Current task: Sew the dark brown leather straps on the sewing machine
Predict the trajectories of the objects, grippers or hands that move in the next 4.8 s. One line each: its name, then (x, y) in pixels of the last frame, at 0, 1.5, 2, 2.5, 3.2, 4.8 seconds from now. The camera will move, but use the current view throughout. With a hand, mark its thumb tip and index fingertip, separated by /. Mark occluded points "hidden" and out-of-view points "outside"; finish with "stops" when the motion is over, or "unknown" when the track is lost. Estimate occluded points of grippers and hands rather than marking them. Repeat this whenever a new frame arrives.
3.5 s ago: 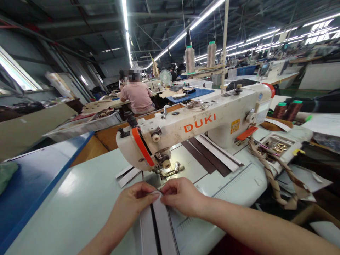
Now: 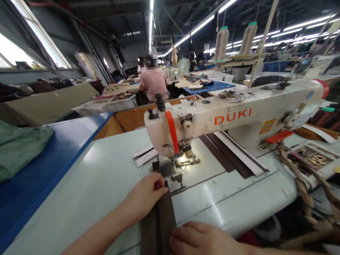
brown leather zipper strap with white backing: (158, 225) (157, 221) (156, 215) (155, 212) (163, 216) (173, 218)
left hand: (166, 187)/(163, 190) (157, 183)/(162, 185) (157, 182)/(158, 183) (160, 182)/(161, 173) (167, 187)/(169, 176) (168, 191)/(174, 184)

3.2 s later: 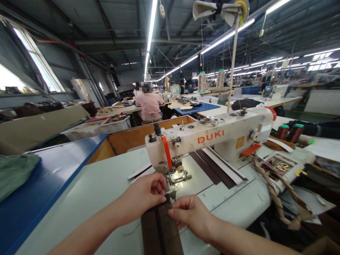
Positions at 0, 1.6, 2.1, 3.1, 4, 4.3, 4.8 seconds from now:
brown leather zipper strap with white backing: (160, 230) (169, 239) (171, 230) (170, 252) (169, 242) (170, 232) (172, 215)
left hand: (164, 201)/(165, 192) (164, 210)/(170, 204) (162, 214)/(168, 204) (170, 215)/(173, 202) (165, 216)/(171, 204) (161, 217)/(171, 203) (164, 204)/(173, 194)
right hand: (165, 213)/(170, 219) (168, 202)/(173, 205) (170, 223)/(167, 207) (193, 250)/(177, 230) (174, 230)/(170, 226) (172, 226)/(173, 224) (174, 210)/(175, 211)

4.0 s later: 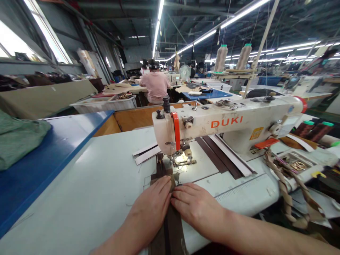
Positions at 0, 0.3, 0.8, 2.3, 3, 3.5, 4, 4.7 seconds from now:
brown leather zipper strap with white backing: (169, 218) (170, 209) (173, 194) (172, 195) (173, 198) (173, 197) stops
left hand: (167, 195)/(173, 184) (162, 195)/(172, 184) (166, 183)/(175, 175) (177, 233)/(187, 217) (168, 236)/(185, 226) (174, 239)/(189, 230) (184, 233)/(193, 223) (176, 232)/(188, 225)
right hand: (175, 208)/(171, 204) (172, 204)/(173, 202) (175, 190)/(176, 191) (194, 210)/(185, 207) (198, 242)/(193, 236) (198, 241)/(193, 238) (196, 241)/(196, 241) (198, 241)/(196, 240)

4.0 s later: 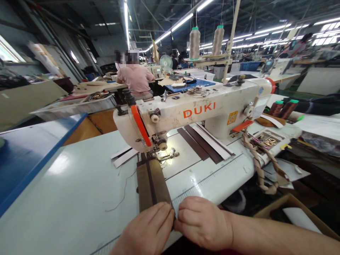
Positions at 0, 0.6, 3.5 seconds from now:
brown leather zipper strap with white backing: (153, 193) (155, 193) (148, 170)
right hand: (176, 231)/(179, 231) (179, 231)/(179, 230) (165, 188)/(162, 186)

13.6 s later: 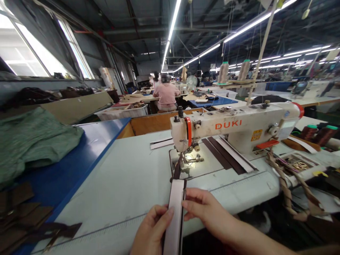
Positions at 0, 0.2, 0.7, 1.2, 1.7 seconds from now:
brown leather zipper strap with white backing: (175, 216) (166, 227) (157, 224) (156, 222) (150, 225)
right hand: (179, 202)/(173, 203) (171, 192)/(167, 192) (161, 247)/(158, 237) (164, 251)/(162, 240) (170, 246)/(165, 236)

